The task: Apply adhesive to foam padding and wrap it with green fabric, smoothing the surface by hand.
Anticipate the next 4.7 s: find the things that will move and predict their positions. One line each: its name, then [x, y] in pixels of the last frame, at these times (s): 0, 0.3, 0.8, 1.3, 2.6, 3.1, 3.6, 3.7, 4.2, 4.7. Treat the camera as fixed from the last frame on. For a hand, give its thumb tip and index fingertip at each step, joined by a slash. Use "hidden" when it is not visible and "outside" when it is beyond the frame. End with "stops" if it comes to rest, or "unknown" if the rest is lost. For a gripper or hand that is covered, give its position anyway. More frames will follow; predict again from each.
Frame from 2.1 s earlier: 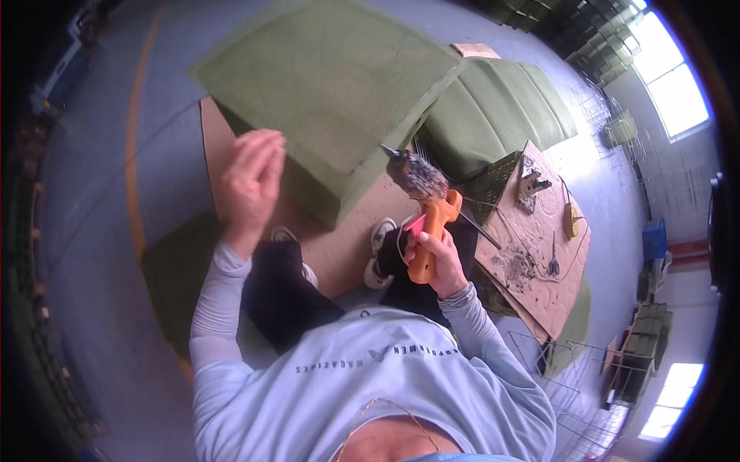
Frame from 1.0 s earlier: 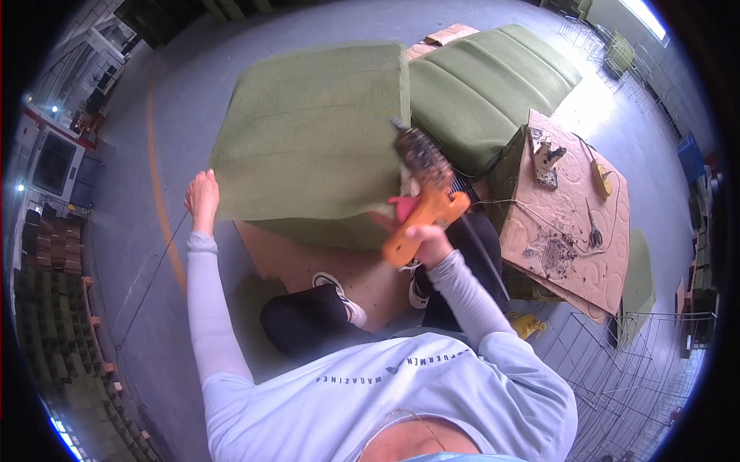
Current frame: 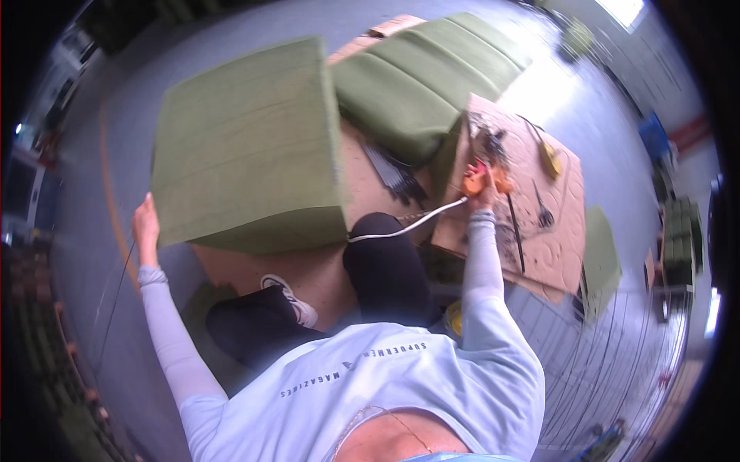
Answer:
left hand: [148, 194]/[149, 204] [137, 186]/[120, 181] [324, 110]/[319, 87] [316, 109]/[303, 88] [305, 77]/[293, 59] [266, 69]/[247, 56] [152, 182]/[167, 179] [151, 188]/[160, 185] [163, 224]/[165, 224] [164, 232]/[158, 223]
right hand: [489, 167]/[478, 163] [484, 173]/[492, 171] [331, 106]/[329, 87] [327, 71]/[323, 63] [301, 89]/[316, 57] [314, 168]/[336, 136] [343, 109]/[328, 103] [348, 114]/[342, 91] [356, 114]/[356, 109] [489, 169]/[488, 171]

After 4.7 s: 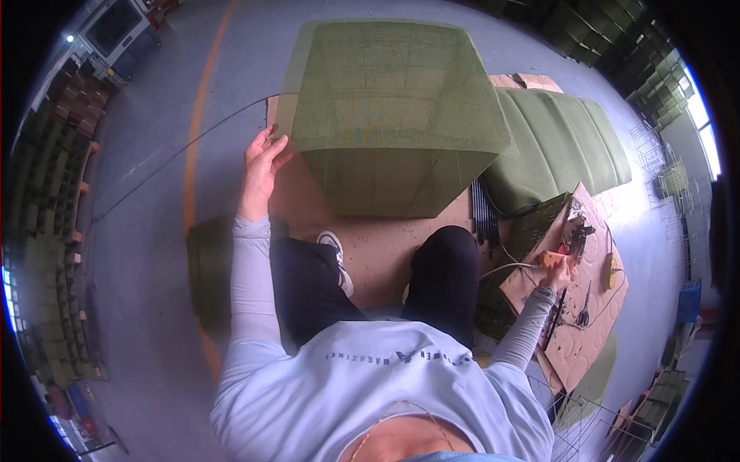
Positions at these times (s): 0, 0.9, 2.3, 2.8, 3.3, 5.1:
orange hot glue gun: [565, 254] [595, 270] [372, 203] [338, 194] [335, 191] [356, 195]
green fabric-covered wire box: [387, 118] [396, 119] [377, 119] [371, 120] stops
left hand: [284, 137]/[277, 125] [296, 148]/[299, 132] [291, 136]/[297, 124] [293, 133]/[299, 121] stops
right hand: [565, 255]/[562, 257] [570, 263]/[578, 262] [369, 226]/[366, 209] [337, 214]/[339, 206] [337, 210]/[338, 203] [357, 213]/[358, 205]

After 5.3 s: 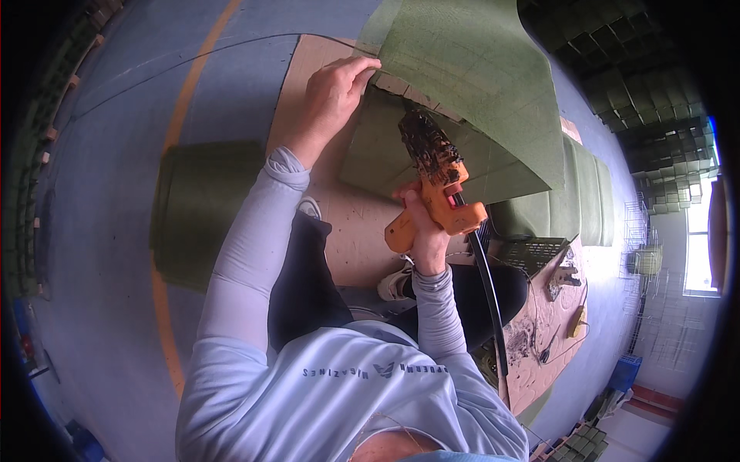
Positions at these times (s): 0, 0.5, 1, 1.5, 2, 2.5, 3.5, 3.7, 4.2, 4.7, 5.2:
orange hot glue gun: [438, 181] [438, 181] [446, 188] [452, 190] [454, 192] [461, 197] [472, 203] [475, 206] [463, 202] [475, 204] [465, 200]
left hand: [368, 71]/[377, 60] [369, 71]/[376, 59] [369, 70]/[377, 59] [371, 70]/[378, 58] [367, 69]/[375, 58] [371, 75]/[374, 61] [385, 79]/[376, 66] stops
right hand: [408, 196]/[411, 187] [407, 196]/[412, 187] [417, 201]/[421, 192] [420, 202]/[428, 194] [423, 202]/[429, 194] [433, 207]/[438, 197] [444, 213]/[449, 204] [447, 216]/[453, 205] [437, 210]/[441, 201] [448, 212]/[452, 204] [439, 210]/[441, 202]

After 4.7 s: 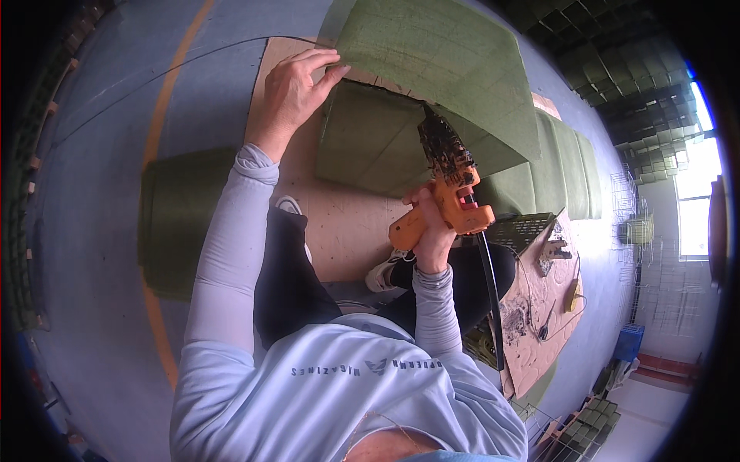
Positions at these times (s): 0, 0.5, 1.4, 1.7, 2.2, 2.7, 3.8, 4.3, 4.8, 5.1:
orange hot glue gun: [450, 182] [439, 180] [457, 187] [463, 192] [464, 201] [442, 174] [471, 199] [459, 193] [470, 198] [480, 202]
green fabric-covered wire box: [427, 91] [427, 91] [430, 94] [430, 96] [450, 107] [439, 91] [438, 98] [441, 98] hidden hidden
left hand: [344, 67]/[334, 57] [344, 67]/[336, 57] [342, 67]/[335, 55] [343, 67]/[335, 56] [357, 67]/[349, 55] [314, 50]/[311, 43] [346, 62]/[332, 54] [348, 62]/[335, 54] unknown
right hand: [423, 194]/[426, 185] [413, 192]/[415, 184] [429, 196]/[433, 187] [436, 200]/[441, 190] [437, 204]/[441, 197] [413, 187]/[421, 181] [445, 202]/[452, 195] [433, 200]/[439, 191] [446, 200]/[450, 192] [457, 202]/[459, 196]

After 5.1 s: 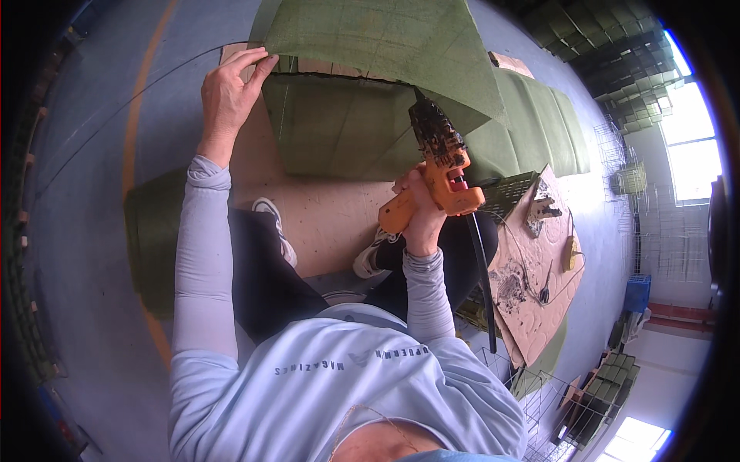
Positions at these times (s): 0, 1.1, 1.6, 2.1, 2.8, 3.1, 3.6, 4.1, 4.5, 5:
orange hot glue gun: [439, 171] [431, 171] [444, 174] [454, 176] [452, 174] [449, 172] [459, 174] [464, 176] [467, 177] [475, 179]
right hand: [414, 175]/[417, 169] [406, 175]/[409, 164] [419, 177]/[422, 167] [425, 178]/[431, 169] [441, 173]/[435, 164] [438, 172]/[432, 162] [446, 173]/[439, 167] [454, 173]/[445, 166] [458, 173]/[450, 166] [467, 175]/[456, 169]

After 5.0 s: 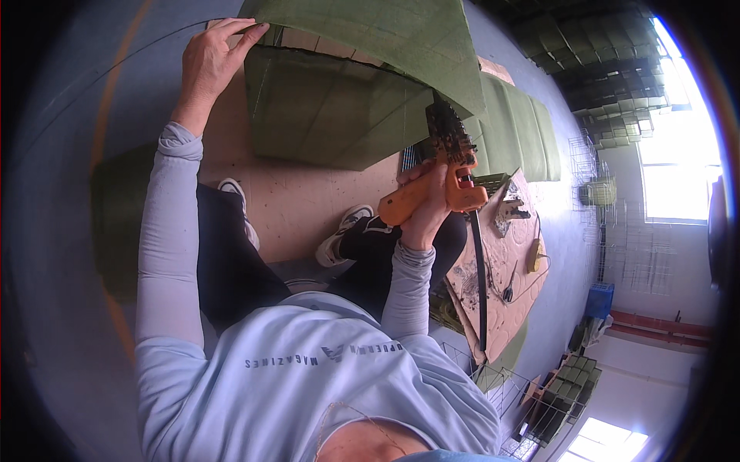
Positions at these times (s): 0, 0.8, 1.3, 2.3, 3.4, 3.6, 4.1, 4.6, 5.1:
orange hot glue gun: [451, 172] [458, 169] [470, 174] [485, 178] [483, 172] [482, 172] [479, 170] [476, 170] [470, 166]
green fabric-covered wire box: [362, 58] [358, 70] [357, 71] [349, 80] [338, 94] [340, 94] [341, 92] stops
left hand: [265, 30]/[251, 23] [269, 9]/[230, 29] [268, 6]/[223, 28] [269, 3]/[224, 25] [272, 0]/[234, 14] outside/[237, 12] stops
right hand: [444, 167]/[432, 160] [449, 164]/[440, 158] [463, 168]/[454, 165] [483, 171]/[473, 171] [486, 163]/[470, 166] [485, 162]/[469, 166] [480, 162]/[467, 163] [477, 161]/[465, 157] [470, 157]/[457, 156]

